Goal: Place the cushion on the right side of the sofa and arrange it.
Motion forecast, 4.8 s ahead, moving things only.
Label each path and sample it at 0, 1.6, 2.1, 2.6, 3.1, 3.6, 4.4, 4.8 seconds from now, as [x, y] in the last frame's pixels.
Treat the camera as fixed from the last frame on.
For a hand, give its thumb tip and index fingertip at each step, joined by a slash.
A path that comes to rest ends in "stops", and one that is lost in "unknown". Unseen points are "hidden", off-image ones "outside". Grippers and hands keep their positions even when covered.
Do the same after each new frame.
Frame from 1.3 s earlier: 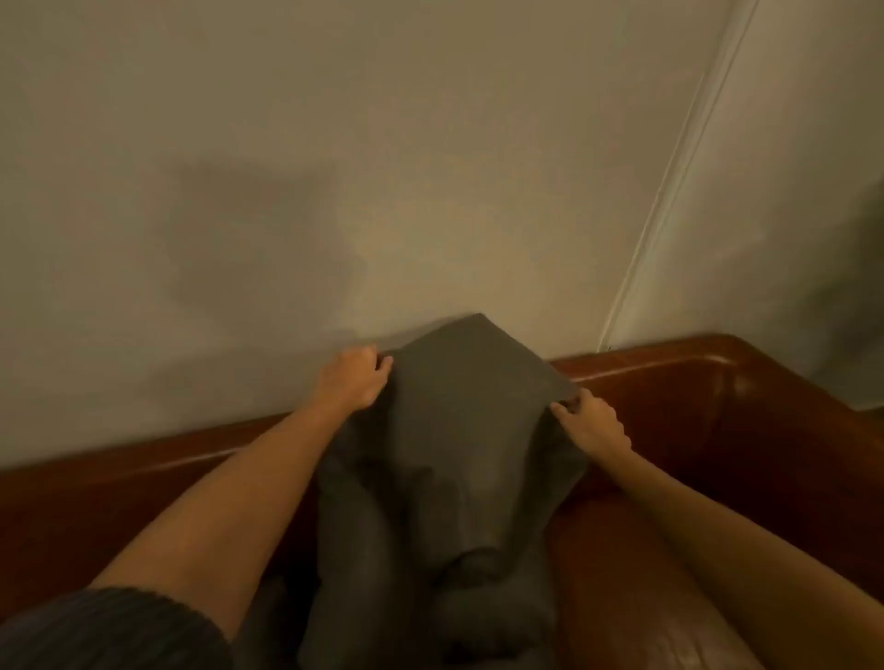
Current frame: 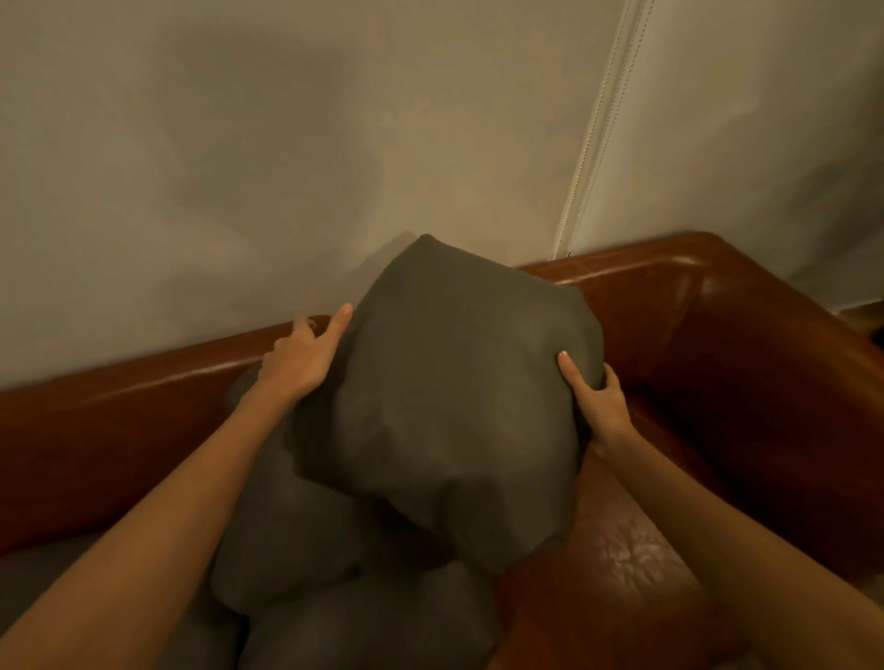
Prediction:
gray cushion: [453, 398] [611, 485] [611, 496] [604, 507] [613, 509] [652, 466] [719, 464] [725, 460]
left hand: [347, 305]/[320, 334] [524, 423]/[540, 431] [561, 437]/[542, 418] [578, 460]/[537, 441] [592, 460]/[533, 442] [652, 355]/[626, 351] [738, 344]/[696, 353] [755, 338]/[714, 351]
right hand: [556, 355]/[591, 358] [793, 462]/[749, 460] [752, 464]/[741, 462] [741, 474]/[739, 470] [769, 497]/[759, 492] [832, 454]/[800, 461] outside outside

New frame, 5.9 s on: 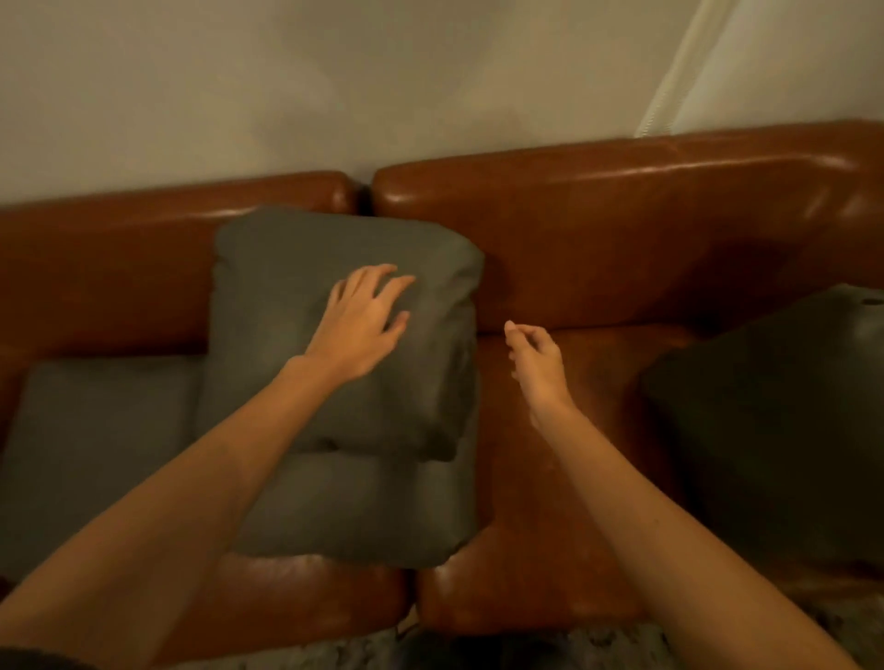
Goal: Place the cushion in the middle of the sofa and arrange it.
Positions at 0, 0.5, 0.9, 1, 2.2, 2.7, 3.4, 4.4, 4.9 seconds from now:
gray cushion: [343, 332] [389, 334] [380, 331] [376, 332] [559, 310] [554, 313] [510, 337] stops
gray cushion: [99, 449] [99, 449] [99, 449] [99, 449] [99, 449] [99, 449] [99, 449] [127, 464] [14, 461]
left hand: [405, 314]/[407, 280] [302, 334]/[235, 276] [260, 286]/[226, 289] [259, 286]/[224, 286] [524, 323]/[463, 283] [485, 331]/[437, 295] [212, 388]/[216, 382] outside outside
right hand: [508, 323]/[506, 329] [421, 336]/[467, 318] [435, 296]/[473, 299] [427, 299]/[469, 297] [688, 277]/[659, 279] [652, 246]/[682, 228] [290, 352]/[287, 349] [144, 372]/[177, 365] outside

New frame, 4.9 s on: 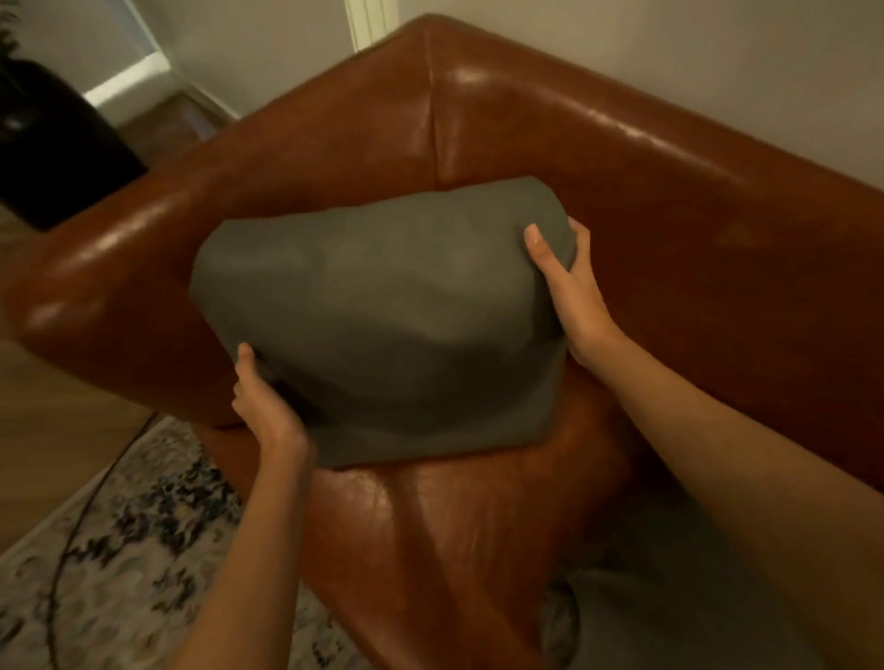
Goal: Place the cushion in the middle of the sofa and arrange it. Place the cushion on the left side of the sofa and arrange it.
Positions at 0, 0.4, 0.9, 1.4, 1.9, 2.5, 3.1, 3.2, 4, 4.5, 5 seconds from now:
gray cushion: [677, 594] [677, 594] [677, 594] [677, 594] [677, 594] [740, 669] [627, 579] [624, 576] [722, 417] [721, 391] [527, 336]
gray cushion: [394, 325] [399, 327] [337, 320] [366, 326] stops
left hand: [243, 344]/[245, 355] [208, 277]/[216, 298] [147, 373]/[169, 395] [325, 262]/[258, 236] [686, 429]/[678, 392] [763, 538]/[679, 485] [598, 450]/[558, 424] [598, 452]/[560, 428] [644, 259]/[620, 271] [636, 253]/[621, 254] outside
right hand: [526, 232]/[549, 218] [523, 207]/[543, 203] [420, 171]/[423, 175] [544, 246]/[534, 249] [883, 519]/[868, 512] outside [840, 549]/[863, 551] [864, 570]/outside outside outside outside

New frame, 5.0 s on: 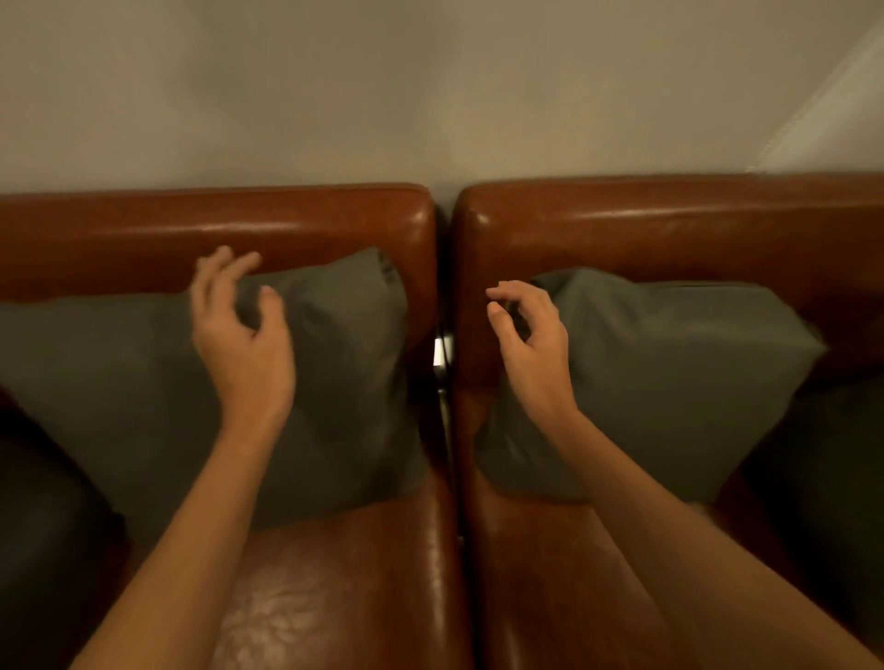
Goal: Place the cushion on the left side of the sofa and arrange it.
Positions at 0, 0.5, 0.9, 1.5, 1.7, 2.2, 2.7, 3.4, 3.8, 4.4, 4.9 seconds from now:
gray cushion: [829, 490] [829, 490] [829, 490] outside outside outside outside outside outside outside outside
left hand: [265, 292]/[256, 260] [806, 403]/[826, 367] outside outside outside outside outside outside outside outside outside
right hand: [492, 307]/[485, 293] outside outside outside outside outside outside outside outside outside outside

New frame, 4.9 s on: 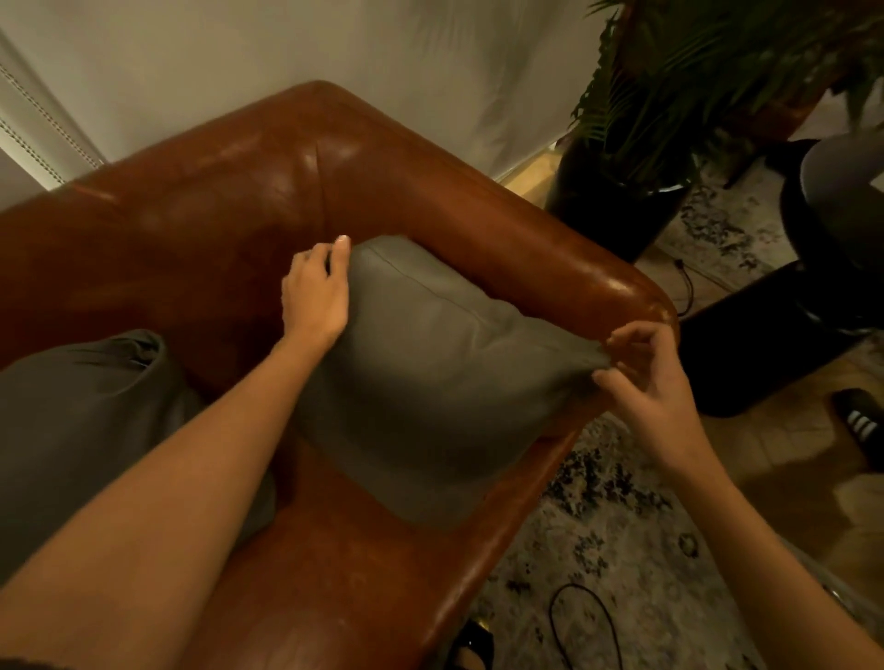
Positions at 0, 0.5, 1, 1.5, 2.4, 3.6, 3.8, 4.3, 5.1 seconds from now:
gray cushion: [435, 376] [432, 392] [418, 396] [417, 395] [400, 377] [424, 354] [443, 377] [471, 461] [447, 391]
left hand: [340, 240]/[338, 255] [346, 267]/[351, 263] [380, 294]/[380, 300] [326, 263]/[331, 265] [341, 222]/[350, 217] [419, 223]/[434, 229] [486, 340]/[497, 324] [345, 314]/[307, 291] [269, 227]/[297, 242]
right hand: [589, 358]/[607, 337] [383, 253]/[380, 261] [392, 284]/[393, 289] [391, 268]/[387, 273] [383, 225]/[391, 216] [534, 341]/[515, 324] [630, 302]/[586, 297] [390, 341]/[418, 307] [458, 211]/[425, 212]

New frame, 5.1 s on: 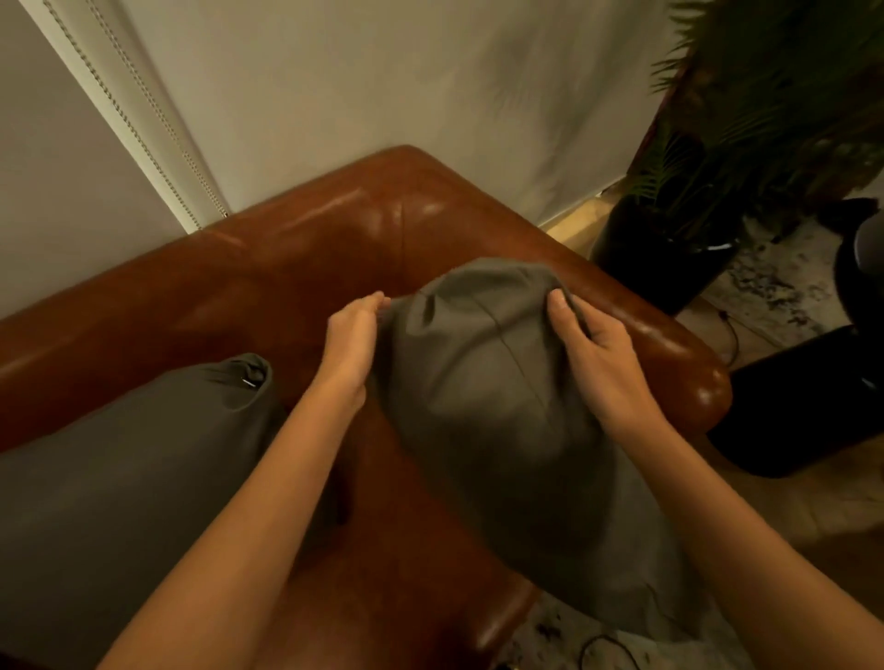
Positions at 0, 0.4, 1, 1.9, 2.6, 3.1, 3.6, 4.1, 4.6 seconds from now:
gray cushion: [522, 435] [486, 403] [497, 418] [506, 424] [521, 432] [515, 451] [509, 454] [511, 447] [508, 443]
left hand: [382, 287]/[398, 297] [514, 342]/[514, 319] [562, 405]/[549, 358] [564, 421]/[551, 372] [452, 317]/[430, 297] [445, 338]/[452, 316] [429, 357]/[440, 341] [441, 304]/[448, 302] [450, 290]/[452, 278]
right hand: [552, 292]/[522, 290] [592, 416]/[590, 388] [603, 443]/[615, 449] [704, 470]/[695, 464] [621, 541]/[667, 531] [535, 414]/[541, 397] [444, 431]/[498, 347] [470, 426]/[518, 345] [479, 423]/[519, 356]

